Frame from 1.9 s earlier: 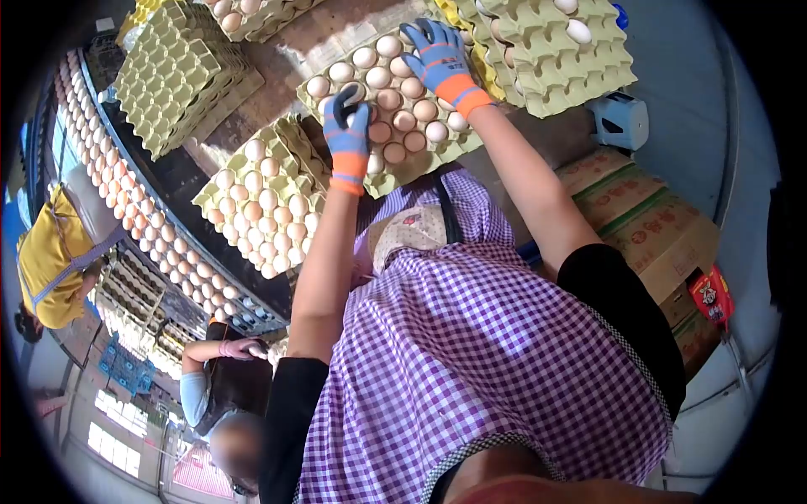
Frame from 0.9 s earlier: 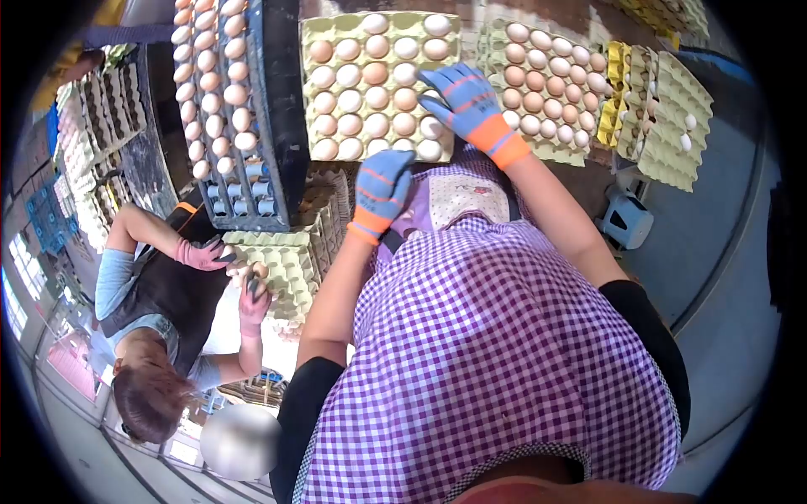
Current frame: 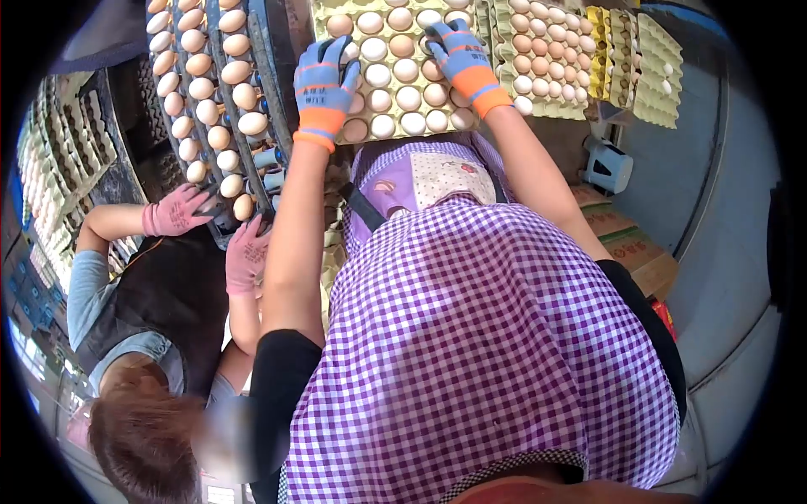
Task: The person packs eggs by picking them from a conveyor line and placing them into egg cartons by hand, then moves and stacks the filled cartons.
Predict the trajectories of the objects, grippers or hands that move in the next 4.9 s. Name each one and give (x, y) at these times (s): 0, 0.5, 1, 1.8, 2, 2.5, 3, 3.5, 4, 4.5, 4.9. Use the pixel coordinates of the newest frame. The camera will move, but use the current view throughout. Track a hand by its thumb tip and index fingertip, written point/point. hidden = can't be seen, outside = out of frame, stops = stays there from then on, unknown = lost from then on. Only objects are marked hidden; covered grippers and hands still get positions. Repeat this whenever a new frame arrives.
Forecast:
green pulp egg tray: outside outside outside outside outside outside outside outside outside outside (572, 67)
handful of eggs: hidden (465, 72) (494, 81) (505, 139) (545, 132) (561, 115) (575, 132) (563, 115) hidden hidden hidden
handful of eggs: (378, 87) (391, 92) (400, 118) (442, 110) (517, 121) (511, 109) (549, 118) (529, 121) hidden hidden hidden
left hand: (359, 62)/(353, 39) (415, 111)/(416, 90) (397, 114)/(401, 99) (454, 123)/(450, 95) (519, 137)/(517, 110) (515, 127)/(522, 111) (565, 138)/(558, 111) (390, 108)/(359, 88) (343, 86)/(294, 74) unknown
right hand: (428, 45)/(429, 27) (459, 59)/(463, 49) (497, 72)/(480, 57) (509, 125)/(511, 116) (538, 124)/(547, 117) (551, 117)/(566, 106) (572, 141)/(584, 124) (568, 118)/(576, 107) outside unknown

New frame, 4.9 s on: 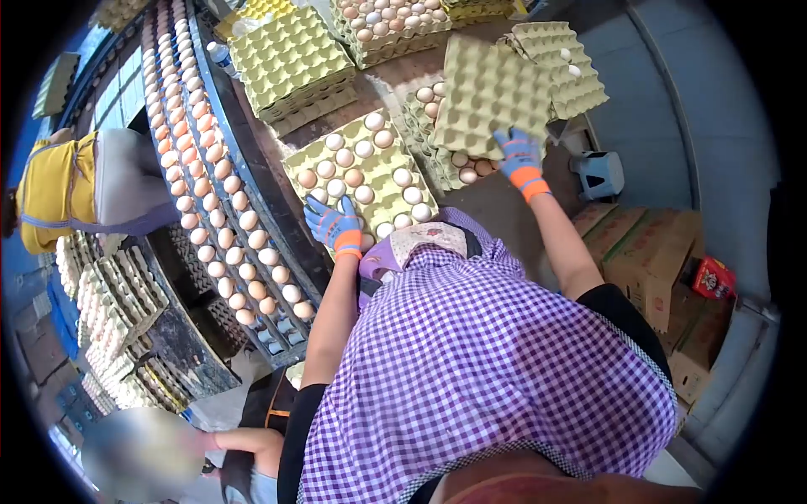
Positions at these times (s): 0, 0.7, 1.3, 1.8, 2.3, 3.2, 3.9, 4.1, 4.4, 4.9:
green pulp egg tray: (493, 97) (479, 118) (472, 134) stops
handful of eggs: hidden hidden (339, 234) (339, 234) (339, 234) (348, 224) (321, 223) (337, 251) (353, 248) (358, 254)
left hand: (346, 198)/(306, 197) (345, 196)/(309, 196) (312, 248)/(296, 247) (316, 239)/(302, 234) (333, 252)/(324, 245) (350, 222)/(329, 211) (316, 229)/(310, 217) (334, 236)/(333, 233) (367, 251)/(361, 234) (360, 251)/(359, 240)
right hand: (506, 157)/(497, 131) (447, 141)/(456, 124) (460, 124)/(468, 101) (325, 201)/(316, 191) (325, 209)/(313, 195) (374, 169)/(370, 159) (398, 226)/(386, 198) (403, 230)/(391, 210) (397, 229)/(393, 209) (438, 189)/(437, 178)

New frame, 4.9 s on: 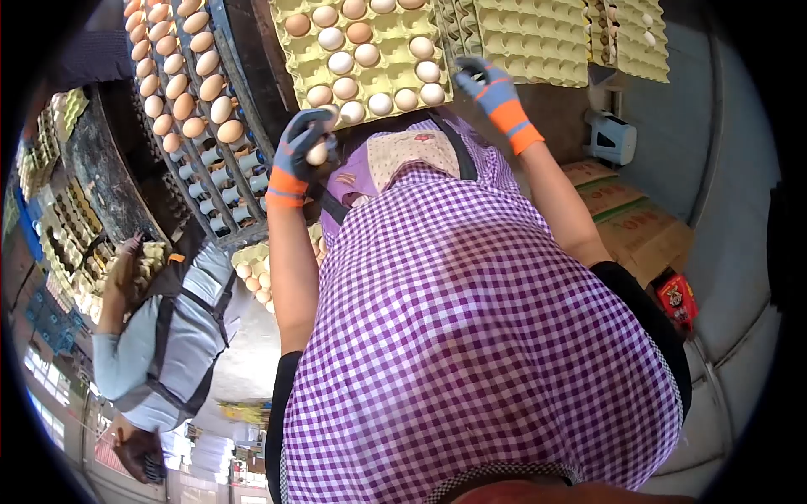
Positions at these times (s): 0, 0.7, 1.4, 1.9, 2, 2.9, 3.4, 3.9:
handful of eggs: (319, 136) (321, 118) (340, 121) (480, 3) (481, 4) (488, 6) stops
handful of eggs: (430, 83) (424, 95) (451, 109) (517, 16) (511, 14) (518, 23) stops
handful of eggs: hidden hidden hidden hidden hidden (305, 50) (305, 50) (275, 61)
handful of eggs: hidden hidden hidden hidden hidden (376, 19) (376, 19) (328, 36)
left hand: (321, 133)/(324, 118) (343, 138)/(340, 108) (347, 118)/(341, 103) (497, 28)/(495, 1) (499, 24)/(499, 0) (523, 25)/outside (303, 42)/(273, 22) (296, 59)/(286, 39)
right hand: (455, 79)/(459, 66) (427, 111)/(431, 87) (455, 98)/(440, 87) (517, 21)/(528, 5) (519, 17)/(530, 2) (543, 39)/(551, 20) (356, 6)/outside (310, 34)/(315, 16)

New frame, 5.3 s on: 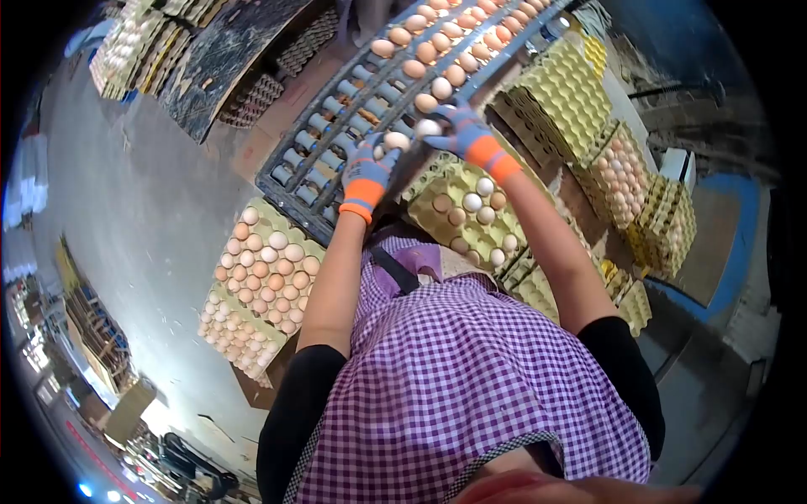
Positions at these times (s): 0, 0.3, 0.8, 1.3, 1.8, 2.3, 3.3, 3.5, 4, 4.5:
handful of eggs: (390, 144) (347, 126) (362, 126) stops
handful of eggs: (431, 127) (371, 103) (400, 80) stops
handful of eggs: hidden hidden hidden (489, 199) (475, 169) (444, 168) (372, 155) (374, 157) (386, 155) (386, 155)
handful of eggs: hidden hidden hidden (523, 223) (485, 211) (471, 199) (413, 106) (406, 118) (427, 105) (427, 105)
left hand: (399, 155)/(382, 135) (354, 137)/(334, 117) (431, 182)/(431, 147) (501, 214)/(516, 200) (489, 158)/(493, 158) (452, 180)/(449, 164) (374, 173)/(366, 145) (377, 177)/(369, 150) (434, 216)/(454, 203) (450, 231)/(463, 211)
right hand: (430, 143)/(433, 112) (372, 105)/(377, 81) (493, 182)/(506, 165) (525, 215)/(537, 202) (485, 227)/(498, 212) (475, 214)/(479, 200) (401, 111)/(407, 84) (412, 118)/(421, 89) (499, 247)/(515, 233) (495, 263)/(504, 254)

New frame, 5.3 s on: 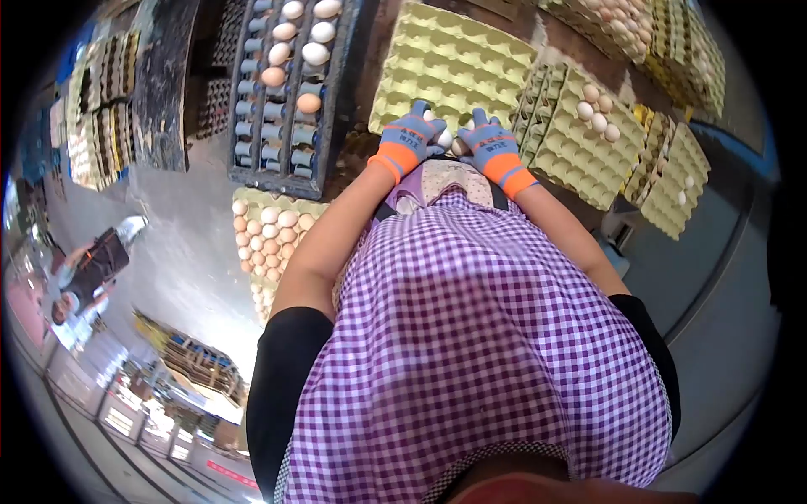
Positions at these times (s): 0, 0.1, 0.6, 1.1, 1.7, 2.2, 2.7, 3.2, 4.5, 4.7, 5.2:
green pulp egg tray: (451, 78) (451, 78) (451, 78) (451, 78) (451, 78) (537, 21) outside hidden hidden hidden hidden
handful of eggs: (435, 129) (425, 125) (301, 135) (280, 142) (275, 100) (275, 100) (275, 100) (275, 100) (275, 100) (275, 100) hidden
handful of eggs: (465, 139) (465, 138) (310, 64) (278, 88) (288, 85) (288, 85) (288, 85) (288, 85) hidden hidden hidden
white egg: hidden hidden hidden hidden hidden hidden hidden (452, 128) (431, 128) (299, 133) (262, 107)
left hand: (438, 146)/(437, 130) (431, 150)/(425, 123) (313, 142)/(286, 132) (271, 141)/(244, 130) (385, 93)/(359, 66) (477, 15)/outside (474, 93)/(460, 61) (515, 215)/(521, 212) (437, 137)/(438, 115) (310, 128)/(297, 124) (384, 56)/(358, 30)
right hand: (468, 157)/(464, 136) (467, 159)/(463, 132) (314, 87)/(301, 65) (268, 102)/(251, 95) (401, 75)/(399, 47) (474, 97)/(511, 32) outside outside (436, 151)/(445, 111) (421, 135)/(423, 96) (500, 37)/(517, 26)

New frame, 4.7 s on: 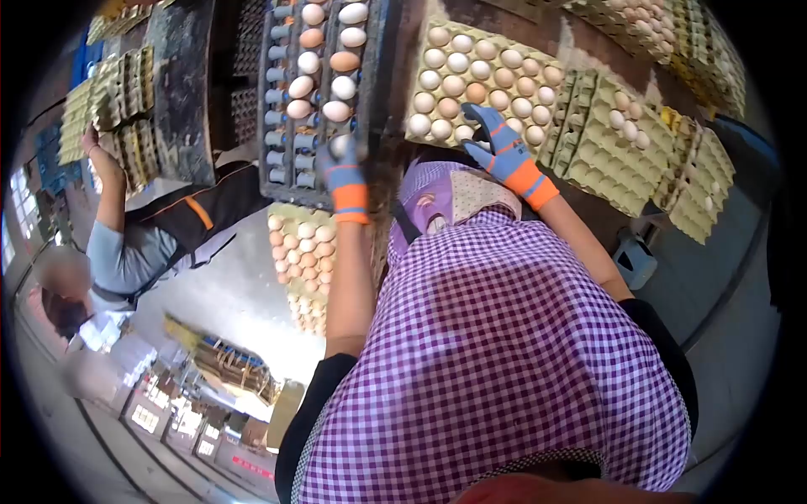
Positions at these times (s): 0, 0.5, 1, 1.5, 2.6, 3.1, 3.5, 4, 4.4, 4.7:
white egg: (339, 146) (298, 120) (298, 120) (298, 120) (298, 120) hidden hidden hidden hidden hidden
handful of eggs: (436, 47) (436, 47) (455, 46) (457, 60) (325, 159) (323, 152) (321, 145) stops
handful of eggs: (542, 72) (542, 72) (540, 72) (551, 80) (345, 115) (306, 101) stops
handful of eggs: hidden hidden hidden hidden hidden (424, 66) (464, 63) (497, 64) (519, 77) (487, 89)
left hand: (350, 141)/(336, 137) (425, 68)/(397, 41) (477, 51)/(472, 32) (470, 41)/(477, 22) (341, 164)/(316, 152) (327, 154)/(293, 142) (462, 55)/(452, 26) (464, 67)/(470, 50) (461, 82)/(462, 64) (457, 81)/(453, 77)
right hand: (466, 148)/(467, 109) (532, 44)/(547, 31) (530, 67)/(540, 57) (551, 63)/(542, 56) (342, 145)/(320, 122) (317, 138)/(300, 122) (477, 50)/(475, 30) (491, 73)/(489, 62) (508, 86)/(505, 71) (486, 91)/(486, 86)

